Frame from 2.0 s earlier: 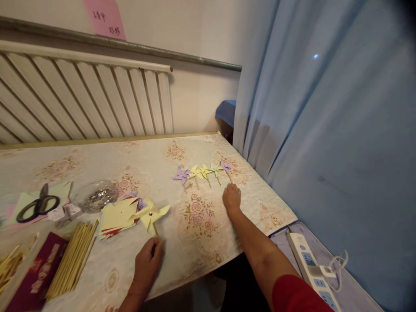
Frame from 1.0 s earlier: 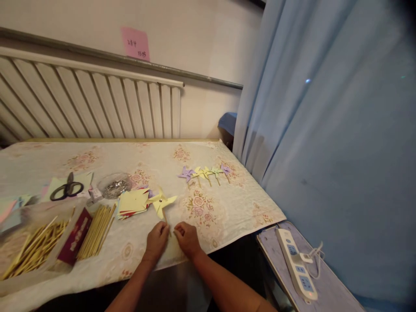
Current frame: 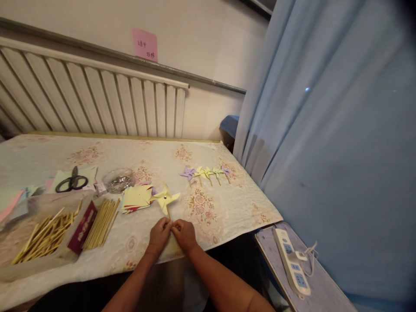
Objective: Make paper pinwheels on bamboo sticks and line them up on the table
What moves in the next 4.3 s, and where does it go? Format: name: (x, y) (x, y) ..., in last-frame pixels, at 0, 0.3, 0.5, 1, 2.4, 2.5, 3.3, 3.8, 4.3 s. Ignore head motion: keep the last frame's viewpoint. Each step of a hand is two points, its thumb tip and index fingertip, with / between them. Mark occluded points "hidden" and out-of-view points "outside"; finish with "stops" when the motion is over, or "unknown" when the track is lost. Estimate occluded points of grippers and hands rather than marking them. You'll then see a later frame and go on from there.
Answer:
yellow paper pinwheel on a bamboo stick: (165, 199) (168, 197) (171, 196) (206, 187) (234, 167) (234, 168) stops
left hand: (172, 221)/(171, 227) (172, 222)/(171, 228) (172, 223)/(171, 229) (174, 226)/(175, 231) (174, 229)/(175, 226) (174, 229)/(175, 226) (174, 229)/(175, 227) (173, 228)/(176, 232) (166, 233)/(168, 238)
right hand: (173, 227)/(171, 228) (175, 225)/(173, 227) (177, 225)/(175, 226) (217, 206)/(214, 208) (241, 184)/(239, 185) (241, 184)/(239, 185) (242, 184)/(241, 184) (237, 199)/(236, 197) (214, 215)/(212, 215)

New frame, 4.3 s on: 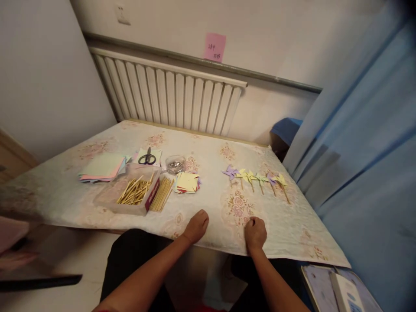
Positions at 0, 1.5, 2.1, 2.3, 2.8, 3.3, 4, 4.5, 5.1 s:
yellow paper square with diagonal slits: (188, 181) (188, 181) (188, 181) (187, 181) (187, 180) (197, 185) (199, 195) (202, 198) (206, 208)
left hand: (206, 219)/(207, 224) (190, 197)/(190, 198) (187, 195)/(186, 192) (187, 195)/(186, 192) (186, 195)/(186, 189) (188, 189)/(192, 193) (194, 194)/(196, 192) (194, 194)/(197, 196) (198, 202)/(196, 205)
right hand: (252, 220)/(250, 219) (200, 195)/(197, 189) (196, 189)/(194, 188) (197, 187)/(195, 188) (199, 182)/(197, 185) (209, 186)/(208, 187) (207, 199)/(207, 199) (205, 200)/(205, 199) (209, 209)/(210, 210)

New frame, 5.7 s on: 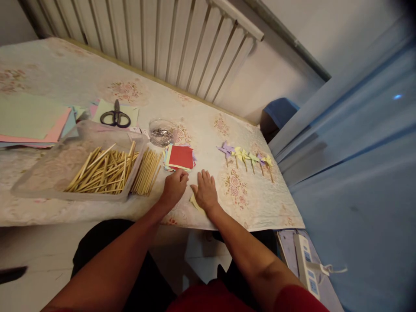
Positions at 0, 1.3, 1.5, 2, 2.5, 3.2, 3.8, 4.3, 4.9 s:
left hand: (186, 176)/(188, 178) (197, 207)/(199, 206) (197, 206)/(199, 206) (196, 202)/(198, 203) (214, 195)/(217, 187) (203, 201)/(203, 186) (198, 204)/(199, 190) (195, 206)/(195, 191) (194, 207)/(195, 192)
right hand: (195, 182)/(199, 170) (197, 184)/(203, 171) (196, 186)/(204, 172) (203, 205)/(212, 186) (207, 212)/(210, 194) (207, 214)/(210, 196) (201, 222)/(204, 202) (207, 228)/(209, 210) (195, 226)/(198, 206)

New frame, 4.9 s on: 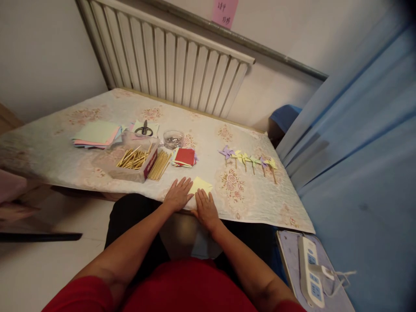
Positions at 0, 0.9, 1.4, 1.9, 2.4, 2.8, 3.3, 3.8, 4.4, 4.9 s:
yellow paper square with diagonal slits: (201, 187) (200, 189) (198, 188) (201, 189) (195, 192) (198, 199) (203, 201) (207, 198) (200, 201) (199, 202)
left hand: (192, 194)/(194, 183) (191, 195)/(193, 183) (190, 196)/(190, 181) (190, 194)/(182, 183) (195, 194)/(195, 188) (196, 198)/(197, 194) (196, 202)/(197, 197) (189, 211)/(199, 201) (194, 203)/(192, 207) (196, 201)/(192, 204)
right hand: (192, 209)/(195, 193) (213, 186)/(213, 186) (210, 187)/(209, 188) (212, 187)/(214, 190) (210, 189)/(209, 187) (209, 195)/(203, 196) (203, 201)/(202, 197) (206, 199)/(203, 192) (201, 202)/(199, 199) (201, 203)/(197, 199)

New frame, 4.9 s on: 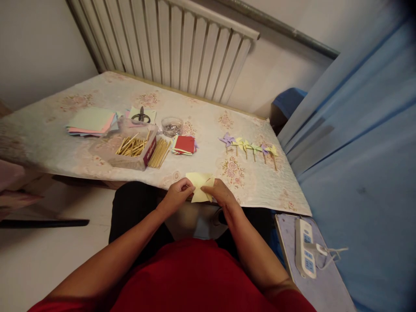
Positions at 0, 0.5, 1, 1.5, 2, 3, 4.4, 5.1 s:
left hand: (196, 187)/(192, 190) (197, 187)/(194, 190) (196, 187)/(193, 190) (195, 187)/(193, 190) (191, 187)/(188, 183) (190, 188)/(188, 185) (195, 188)/(196, 183) (197, 190)/(198, 187)

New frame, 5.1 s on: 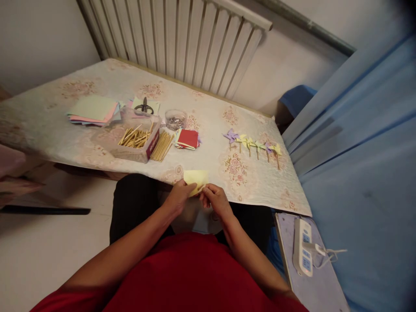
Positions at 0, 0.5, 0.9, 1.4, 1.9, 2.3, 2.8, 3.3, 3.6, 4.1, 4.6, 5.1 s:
yellow paper square with diagonal slits: (196, 181) (197, 181) (196, 181) (195, 182) (195, 183) (196, 184) (200, 188) (201, 193) (201, 192) (198, 185) stops
left hand: (200, 185)/(201, 182) (200, 186)/(201, 183) (199, 186)/(200, 182) (199, 186)/(199, 183) (199, 186)/(200, 182) (199, 187)/(199, 183) (199, 191)/(202, 187) (197, 196)/(200, 195) (200, 190)/(197, 189) (200, 186)/(200, 183) stops
right hand: (202, 189)/(201, 195) (202, 186)/(202, 191) (203, 185)/(202, 189) (201, 187)/(202, 190) (200, 189)/(201, 192) (199, 189)/(200, 193) (212, 180)/(213, 176) (202, 195)/(201, 196) (202, 190)/(201, 192) (199, 184)/(198, 184) (201, 185)/(200, 182) (205, 191)/(200, 187)

